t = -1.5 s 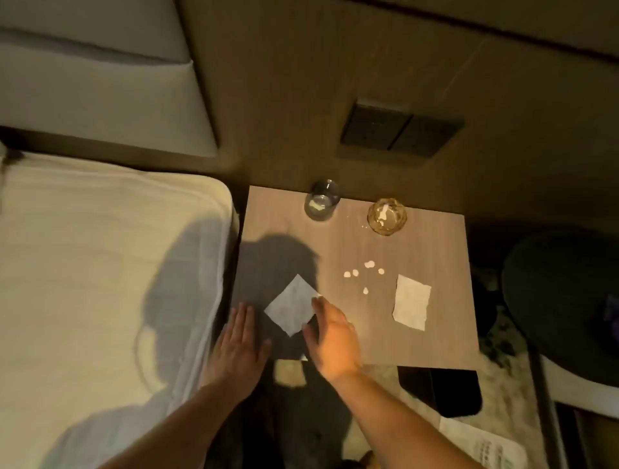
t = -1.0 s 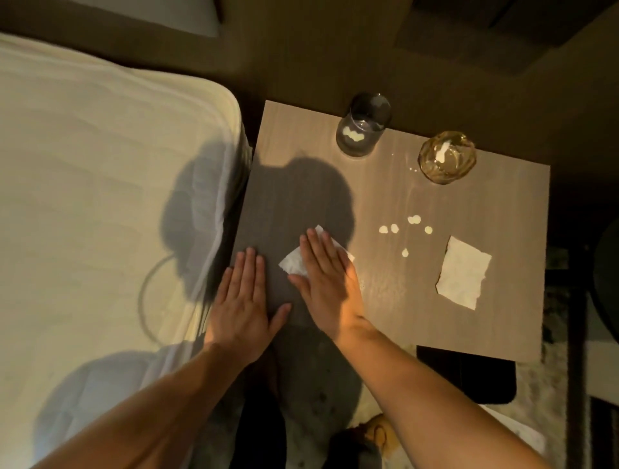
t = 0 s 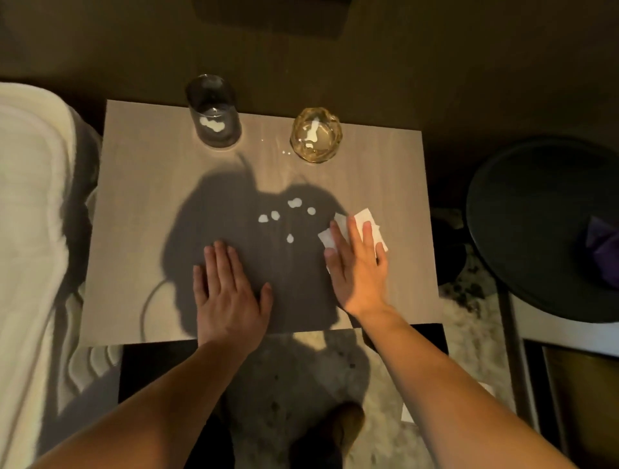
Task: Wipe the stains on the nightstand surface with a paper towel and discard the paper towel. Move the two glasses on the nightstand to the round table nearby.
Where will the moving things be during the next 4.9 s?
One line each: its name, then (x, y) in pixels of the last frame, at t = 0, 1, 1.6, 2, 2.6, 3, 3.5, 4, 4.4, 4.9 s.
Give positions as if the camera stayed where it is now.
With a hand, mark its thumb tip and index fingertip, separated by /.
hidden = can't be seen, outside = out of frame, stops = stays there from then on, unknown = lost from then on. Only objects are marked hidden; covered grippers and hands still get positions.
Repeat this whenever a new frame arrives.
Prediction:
white paper towel: (337, 232) (457, 351) (413, 337) hidden hidden hidden hidden hidden hidden hidden
white paper towel: (368, 228) (451, 350) (408, 337) hidden hidden hidden hidden hidden hidden hidden
tall smoky grey glass: (214, 112) (214, 112) (214, 112) (214, 112) (214, 112) (213, 116) (222, 117) (325, 129) (475, 155) (528, 187)
faceted amber glass: (316, 135) (316, 135) (316, 135) (316, 135) (316, 135) (316, 134) (321, 135) (429, 153) (557, 183) (565, 191)
left hand: (265, 282)/(225, 249) (375, 303)/(361, 268) (373, 302)/(359, 266) (379, 302)/(361, 264) (291, 205)/(284, 209) (245, 137)/(188, 102) (247, 126)/(205, 96) (353, 146)/(325, 108) (509, 177)/(483, 136) (557, 208)/(537, 165)
right hand: (331, 247)/(336, 221) (453, 349)/(453, 338) (413, 331)/(422, 326) (449, 335)/(445, 326) (365, 206)/(388, 189) (295, 153)/(342, 118) (301, 151)/(337, 119) (411, 166)/(447, 140) (547, 195)/(585, 169) (560, 205)/(589, 181)

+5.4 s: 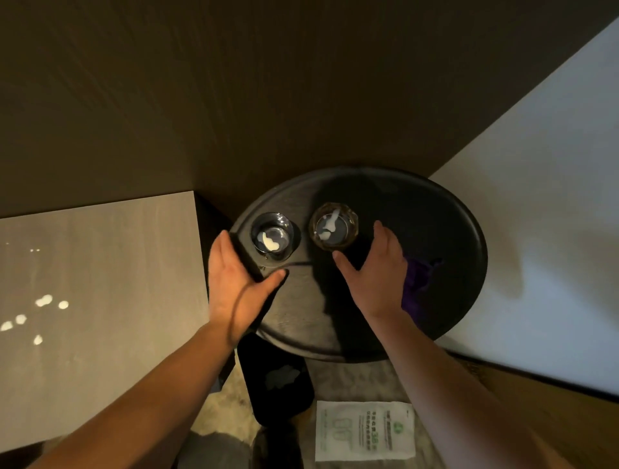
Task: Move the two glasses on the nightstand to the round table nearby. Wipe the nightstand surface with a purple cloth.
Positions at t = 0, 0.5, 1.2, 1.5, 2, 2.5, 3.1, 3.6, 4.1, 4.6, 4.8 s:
purple cloth: (416, 285) (394, 274) (304, 333) (176, 303) (53, 213) (64, 226) (67, 261) (79, 348) (61, 436) (4, 227) (17, 228)
left hand: (284, 274)/(225, 231) (282, 288)/(245, 257) (228, 303)/(222, 272) (60, 314)/(59, 283) outside outside outside outside outside outside outside
right hand: (337, 253)/(378, 223) (362, 288)/(382, 262) (288, 319)/(285, 319) (130, 291)/(138, 290) outside/(25, 215) (10, 247)/(26, 226) (14, 292)/(22, 272) (16, 391)/(25, 363) outside outside outside

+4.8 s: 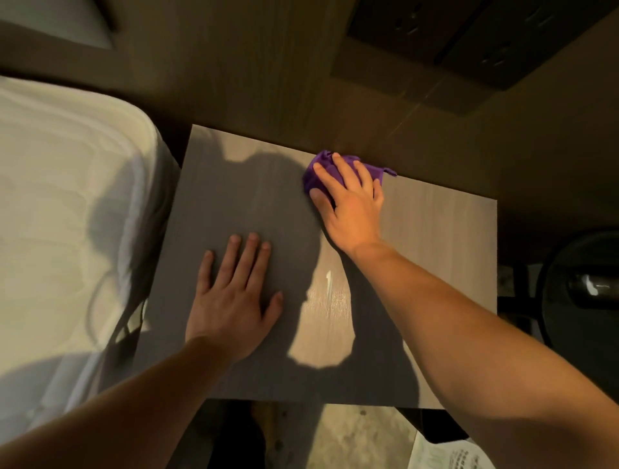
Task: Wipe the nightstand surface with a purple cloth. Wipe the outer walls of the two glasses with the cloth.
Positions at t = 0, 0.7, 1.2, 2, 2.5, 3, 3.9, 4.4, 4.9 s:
purple cloth: (336, 172) (325, 285) (321, 380) (320, 194) (316, 287) (323, 371) (529, 369) outside outside
left hand: (280, 291)/(262, 243) (280, 288)/(262, 239) (280, 289)/(262, 240) (282, 289)/(263, 239) (276, 285)/(263, 240) (288, 293)/(264, 240) (332, 299)/(316, 278) (569, 322)/(541, 282) outside/(618, 261)
right hand: (316, 187)/(318, 167) (309, 306)/(309, 279) (320, 393)/(311, 367) (303, 211)/(303, 186) (300, 313)/(298, 283) (308, 400)/(302, 367) (520, 355)/(522, 337) outside outside

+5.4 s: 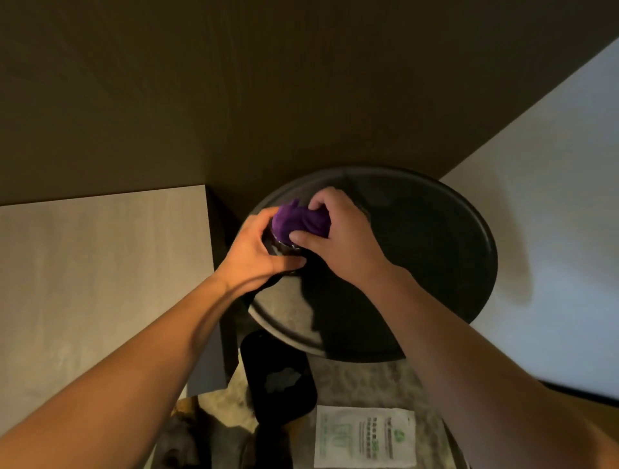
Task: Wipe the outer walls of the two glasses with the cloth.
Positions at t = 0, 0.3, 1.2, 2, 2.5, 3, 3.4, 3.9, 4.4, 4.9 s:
tall smoky grey glass: (283, 246) (274, 246) (244, 270) (240, 262) (246, 278) (245, 263) (248, 265) (253, 275) (256, 275) (278, 288)
purple cloth: (300, 221) (296, 228) (268, 244) (243, 269) (244, 292) (234, 272) (239, 271) (248, 281) (259, 284) (285, 296)
left hand: (306, 262)/(294, 212) (296, 272)/(279, 225) (241, 255)/(259, 245) (220, 226)/(236, 242) (228, 229)/(239, 244) (226, 228)/(235, 240) (227, 229)/(239, 243) (221, 237)/(240, 245) (225, 220)/(262, 252) (246, 247)/(262, 245)
right hand: (295, 237)/(308, 209) (294, 246)/(291, 219) (270, 246)/(270, 236) (221, 284)/(230, 250) (231, 290)/(227, 271) (256, 279)/(241, 262) (231, 281)/(236, 252) (241, 280)/(238, 269) (255, 291)/(249, 271) (289, 275)/(269, 271)

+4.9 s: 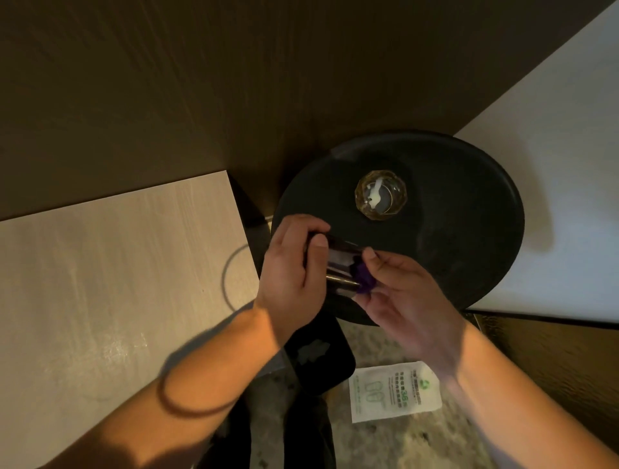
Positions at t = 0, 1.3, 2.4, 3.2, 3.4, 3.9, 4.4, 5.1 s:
tall smoky grey glass: (339, 266) (341, 263) (356, 248) (364, 258) (359, 257) (352, 253) (332, 257) (319, 256)
purple cloth: (361, 273) (370, 264) (374, 254) (377, 261) (385, 260) (378, 257) (359, 266) (344, 263)
left hand: (316, 230)/(325, 226) (333, 220)/(344, 241) (325, 207)/(332, 203) (341, 220)/(348, 221) (352, 226)/(344, 193) (326, 206)/(337, 220) (312, 197)/(347, 229) (296, 199)/(329, 222)
right hand: (361, 253)/(340, 251) (363, 284)/(353, 267) (381, 236)/(356, 238) (387, 241)/(365, 243) (386, 236)/(369, 241) (376, 256)/(361, 250) (363, 269)/(351, 260) (350, 252)/(337, 256)

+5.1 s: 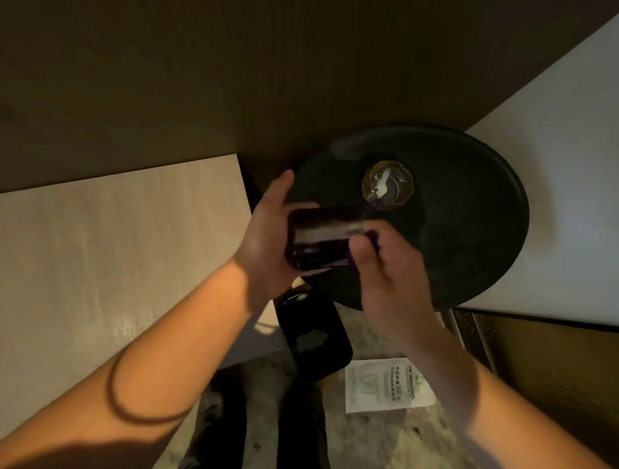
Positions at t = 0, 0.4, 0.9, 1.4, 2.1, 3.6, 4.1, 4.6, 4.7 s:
tall smoky grey glass: (324, 238) (304, 236) (246, 238) (264, 244) (254, 265) (277, 220) (306, 225) (306, 216) (318, 226)
purple cloth: (348, 244) (322, 234) (262, 234) (287, 241) (290, 226) (317, 227) (332, 233) (345, 213) (341, 242)
left hand: (304, 180)/(335, 206) (265, 191)/(282, 198) (235, 194)/(265, 215) (249, 236)/(241, 222) (272, 265)/(282, 239) (284, 190)/(287, 195) (304, 194)/(307, 193) (342, 184)/(338, 206) (345, 187)/(339, 200)
right hand: (355, 233)/(342, 237) (327, 212)/(308, 222) (266, 245)/(261, 234) (282, 210)/(268, 222) (304, 193)/(290, 210) (323, 209)/(309, 173) (350, 192)/(334, 173) (345, 206)/(349, 174) (364, 201)/(345, 185)

